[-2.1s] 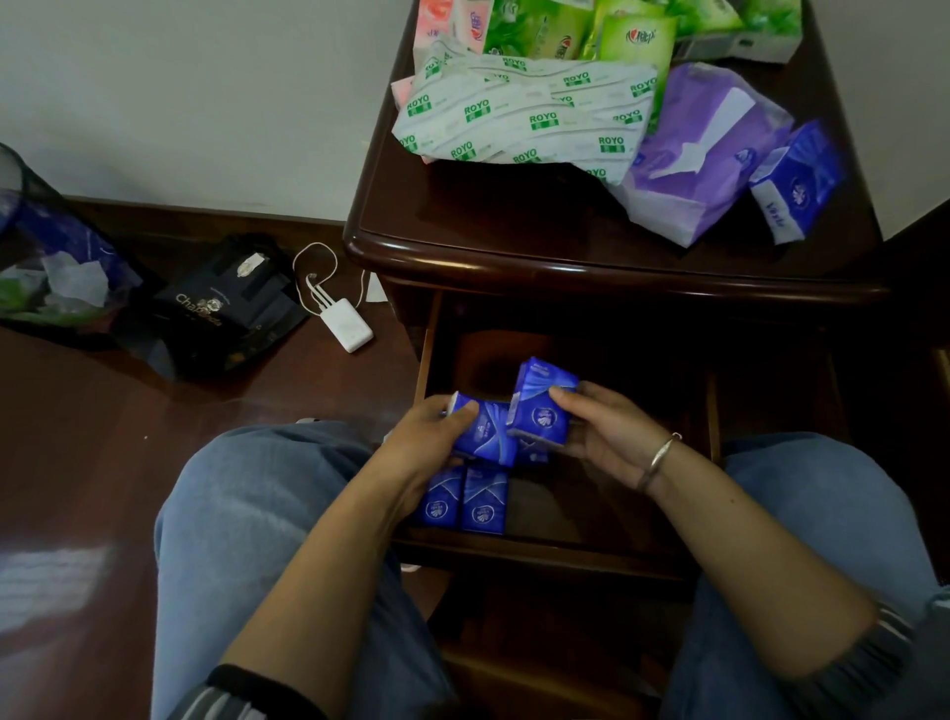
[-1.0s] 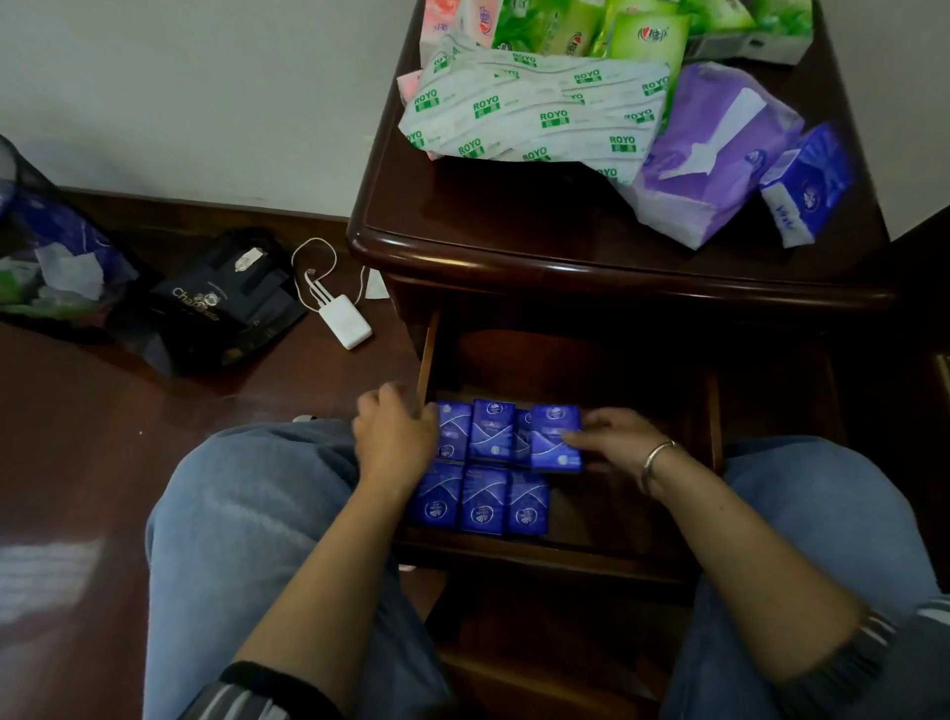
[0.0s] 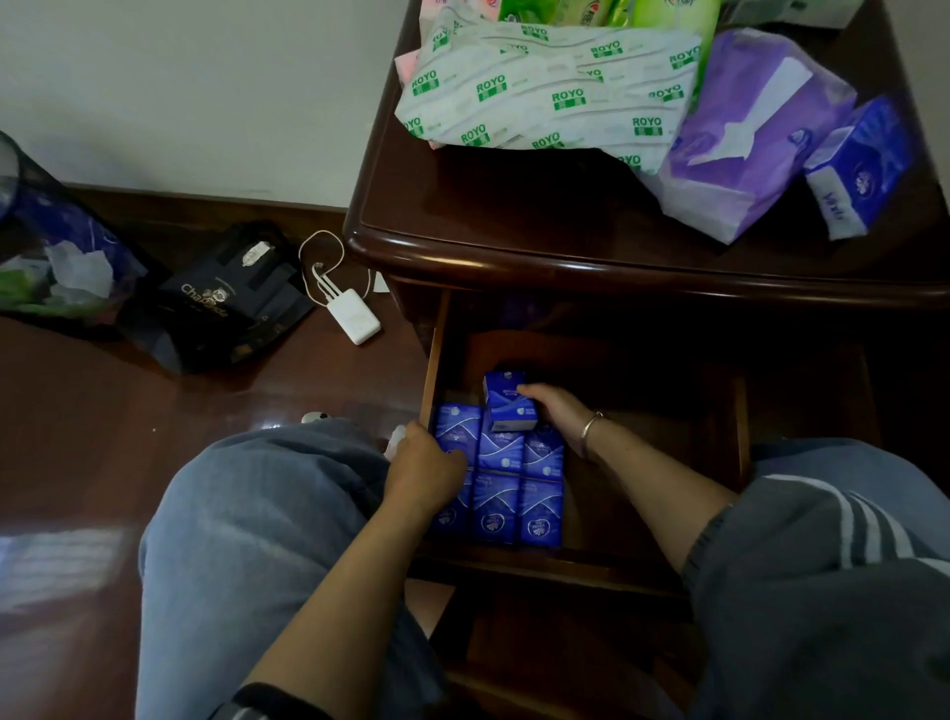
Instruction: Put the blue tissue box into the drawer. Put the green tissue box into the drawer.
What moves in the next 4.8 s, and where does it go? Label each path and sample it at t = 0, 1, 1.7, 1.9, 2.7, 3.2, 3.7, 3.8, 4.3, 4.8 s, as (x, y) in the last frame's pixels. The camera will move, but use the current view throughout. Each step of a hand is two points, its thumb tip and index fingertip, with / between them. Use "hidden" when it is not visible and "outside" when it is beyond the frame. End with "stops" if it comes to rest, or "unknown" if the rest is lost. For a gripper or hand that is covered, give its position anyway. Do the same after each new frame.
blue pocket tissue pack: (509, 401) (539, 509) (535, 499) stops
blue pocket tissue pack: (858, 166) (858, 166) (858, 166) (858, 166) (876, 164) outside (527, 154) (519, 155) (387, 84) (409, 80)
white ROYO tissue package: (549, 89) (549, 89) (549, 89) (549, 89) (549, 89) (607, 96) (589, 227) (587, 229) (556, 219) (556, 219)
left hand: (456, 450)/(430, 428) (458, 443)/(432, 433) (441, 435)/(429, 432) (461, 394)/(460, 368) (875, 167)/(824, 98) outside (534, 150)/(508, 134) (525, 153)/(501, 129) (388, 85)/(373, 114) (404, 76)/(388, 109)
right hand: (514, 389)/(508, 406) (544, 515)/(558, 508) (653, 388)/(650, 377) outside (903, 235)/outside (915, 237)/outside (918, 236)/outside (920, 234)/outside (913, 228)/(947, 190) (881, 99)/(914, 69)

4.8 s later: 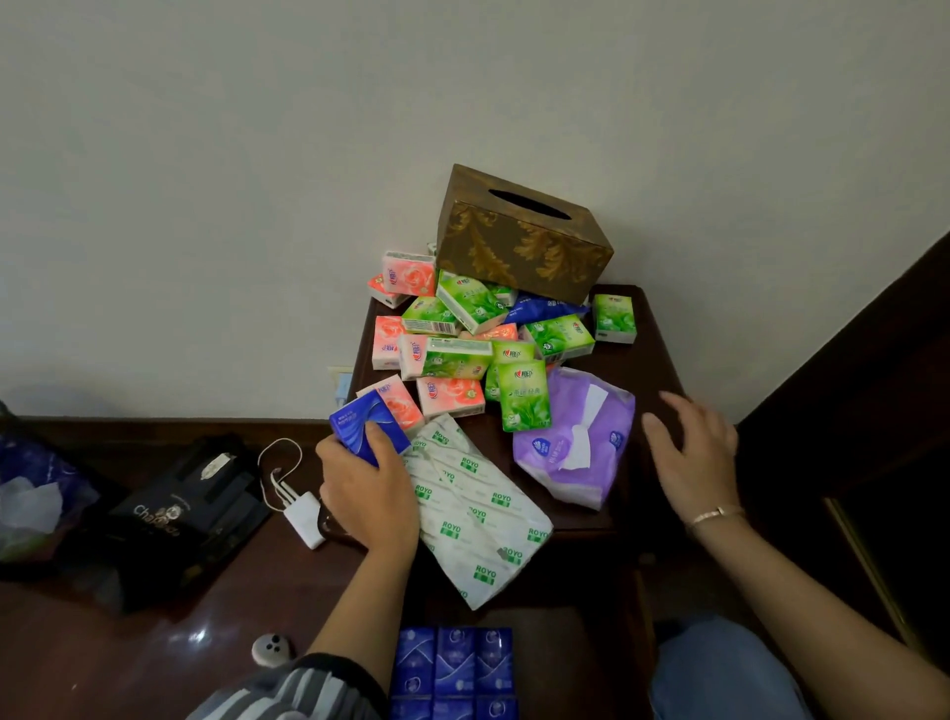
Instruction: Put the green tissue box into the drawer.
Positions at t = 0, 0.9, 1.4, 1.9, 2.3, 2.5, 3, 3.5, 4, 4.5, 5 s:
blue pocket tissue pack: (368, 428) (373, 430) (375, 430) (328, 578) (449, 697) (499, 662) stops
pair of green tissue packs: (520, 386) (517, 385) (605, 367) (709, 653) (591, 717) (595, 711) (593, 681) outside outside outside outside
left hand: (364, 424)/(354, 439) (374, 428)/(362, 444) (376, 427)/(361, 441) (321, 581)/(305, 571) (455, 698)/(448, 687) (499, 672)/(486, 645) (487, 650)/(493, 606) (472, 665)/(488, 623) (407, 684)/(387, 657) (407, 684)/(392, 668) (320, 595)/(323, 562)
right hand: (649, 417)/(665, 394) (503, 418)/(531, 365) (579, 373)/(640, 338) (719, 660)/(701, 592) outside/(595, 682) outside/(600, 676) (570, 683)/(598, 643) outside/(553, 680) outside/(558, 662) outside/(549, 678) (724, 550)/(721, 521)

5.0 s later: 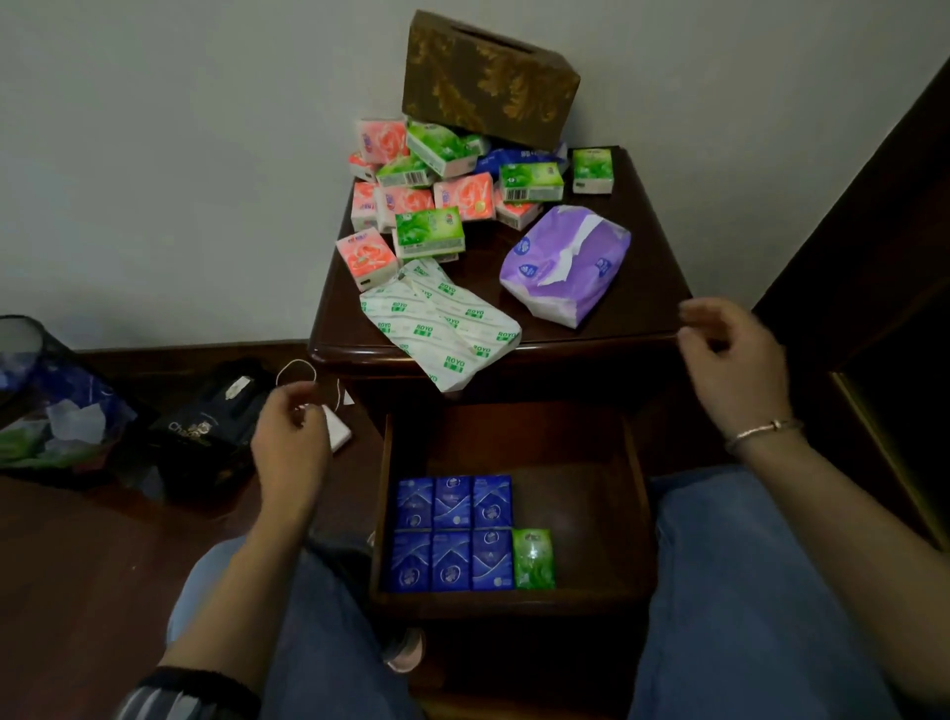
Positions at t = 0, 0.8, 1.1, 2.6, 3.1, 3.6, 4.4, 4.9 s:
green pocket tissue pack: (429, 232) (440, 233) (417, 138) (330, 292) (331, 297) (332, 297) (330, 294) (265, 452)
green pocket tissue pack: (441, 148) (441, 148) (441, 148) (336, 258) (334, 259) (331, 258) (332, 255) (298, 409)
green pocket tissue pack: (592, 169) (592, 169) (592, 169) (592, 169) (590, 185) (552, 163) (610, 107) (611, 506)
green pocket tissue pack: (530, 181) (530, 181) (530, 181) (530, 181) (530, 181) (530, 181) (574, 117) (581, 516)
left hand: (310, 406)/(313, 382) (452, 254)/(421, 208) (459, 137)/(405, 136) (360, 286)/(311, 294) (361, 289)/(310, 296) (361, 291)/(317, 298) (360, 288)/(312, 295) (308, 442)/(271, 430)
right hand: (682, 331)/(681, 307) (658, 288)/(684, 265) (658, 288)/(686, 265) (622, 206)/(635, 183) (586, 181)/(599, 183) (545, 188)/(544, 136) (565, 143)/(603, 104) (582, 526)/(590, 494)

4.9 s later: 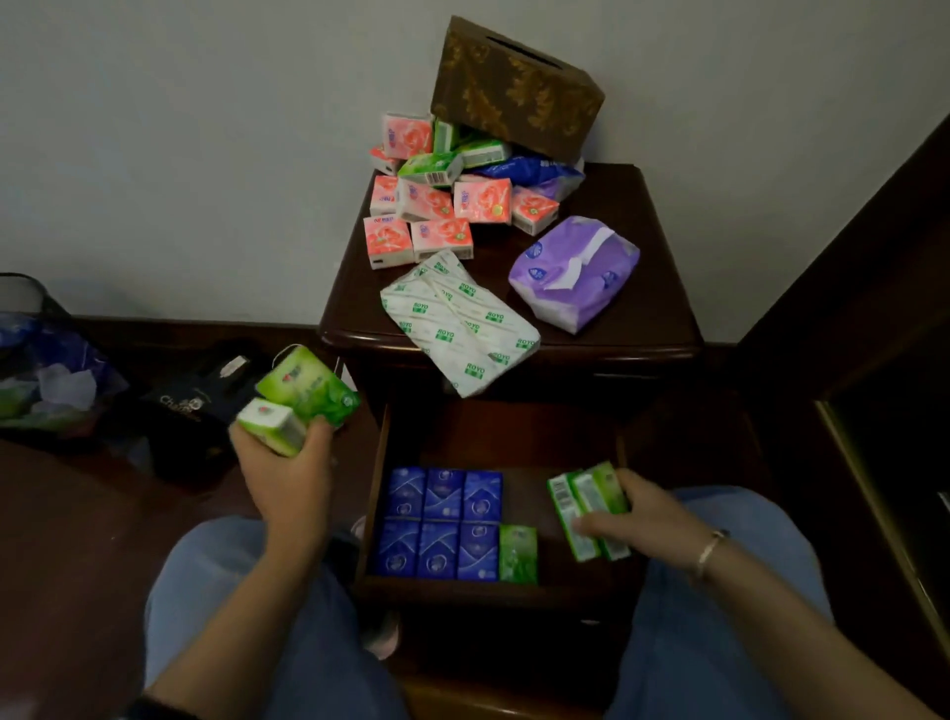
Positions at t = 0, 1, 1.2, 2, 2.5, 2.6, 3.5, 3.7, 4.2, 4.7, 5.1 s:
green pocket tissue pack: (272, 426) (343, 476) (345, 476) (425, 491) (458, 508) (462, 507) (499, 519) (546, 492) (552, 506) stops
green pocket tissue pack: (309, 386) (376, 455) (377, 457) (463, 484) (557, 548) (552, 555) (556, 562) stops
green pocket tissue pack: (603, 508) (526, 499) (519, 496) stops
left hand: (314, 420)/(279, 405) (368, 468)/(354, 462) (370, 468)/(355, 461) (452, 495)/(444, 474) (458, 491)/(452, 491) (454, 499)/(452, 495) (489, 516)/(482, 506) (438, 488)/(429, 472) (399, 497)/(379, 501) stops
right hand: (573, 525)/(583, 495) (523, 486)/(528, 490) (512, 483)/(522, 495) (484, 454)/(481, 463) (561, 549)/(576, 536) (563, 555)/(574, 532) (506, 511)/(507, 499) (549, 485)/(551, 478) (552, 508)/(557, 498) (544, 554)/(575, 505) (540, 523)/(536, 504)

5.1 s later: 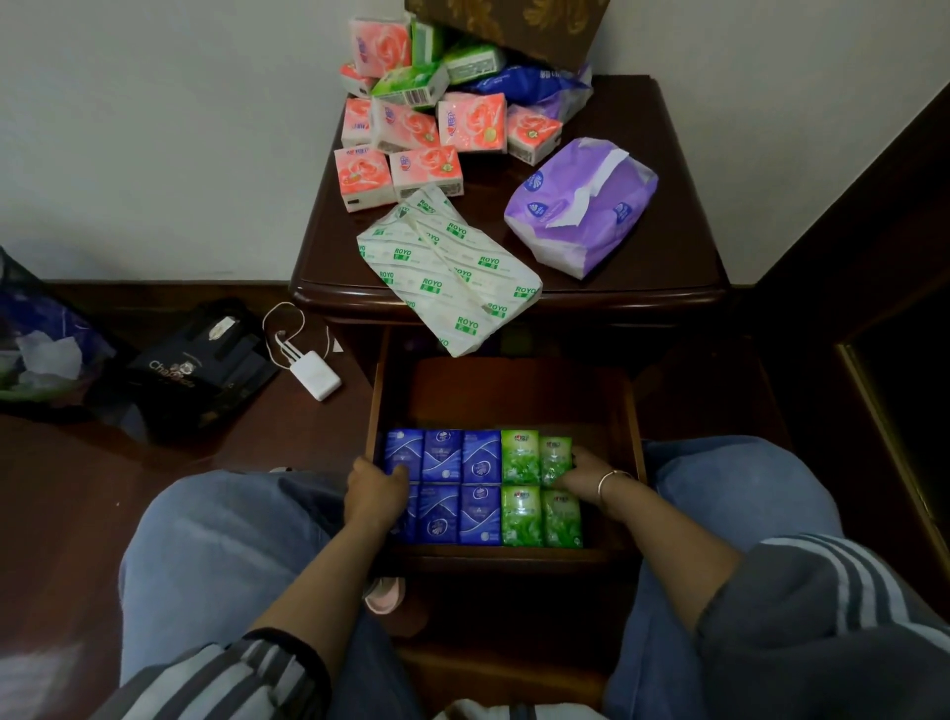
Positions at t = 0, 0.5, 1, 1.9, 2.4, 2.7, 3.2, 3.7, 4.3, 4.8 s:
green pocket tissue pack: (410, 85) (410, 85) (410, 85) (345, 152) (343, 177) stops
brown floral tissue box: (509, 28) (509, 28) (509, 28) (509, 28) outside outside (692, 115) (643, 98) outside outside
pair of green tissue packs: (459, 56) (459, 56) (459, 56) (459, 56) (459, 56) (459, 56) (459, 56) (459, 56) (436, 49) (440, 49)
left hand: (400, 463)/(374, 466) (271, 347)/(251, 323) (403, 111)/(372, 81) (376, 147)/(307, 114) (384, 186)/(316, 144) (385, 190)/(317, 147) (387, 192)/(316, 153) (385, 190)/(319, 155) (385, 187)/(318, 154) (385, 182)/(321, 153)
right hand: (544, 482)/(540, 463) (685, 302)/(675, 279) (625, 196)/(666, 179) (647, 139)/(668, 128) outside outside (627, 111)/(698, 84) (600, 84)/(644, 87) (394, 16)/(456, 1) (407, 61)/(461, 40)

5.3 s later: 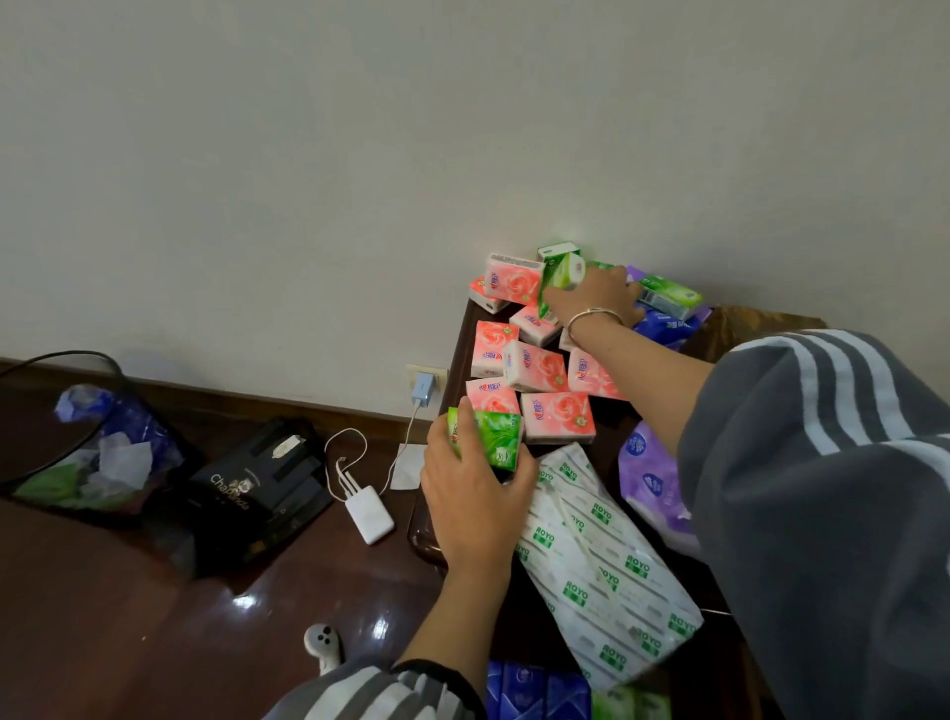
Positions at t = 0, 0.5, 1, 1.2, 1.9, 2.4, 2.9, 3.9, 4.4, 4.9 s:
green pocket tissue pack: (488, 439) (489, 439) (487, 438) (488, 438) (495, 435) (537, 446) (485, 440) (507, 424) (507, 424) (452, 511)
pair of green tissue packs: (564, 279) (582, 289) (581, 295) (591, 294) (645, 276) (626, 403) (577, 425) (555, 464) (551, 460) (520, 527)
green pocket tissue pack: (669, 295) (669, 295) (669, 295) (669, 295) (669, 295) (669, 295) (669, 295) (655, 290) (675, 241) (906, 619)
left hand: (522, 445)/(461, 401) (524, 446)/(462, 401) (523, 447)/(463, 403) (523, 448)/(464, 402) (521, 439)/(464, 394) (540, 433)/(571, 419) (530, 461)/(517, 442) (573, 466)/(503, 413) (573, 462)/(501, 411) (556, 541)/(435, 488)
right hand: (550, 288)/(587, 288) (574, 302)/(611, 291) (599, 298)/(615, 275) (618, 294)/(617, 286) (630, 295)/(664, 282) (614, 436)/(652, 390) (616, 443)/(591, 424) (651, 304)/(680, 266) (664, 268)/(703, 225) (910, 697)/(914, 598)

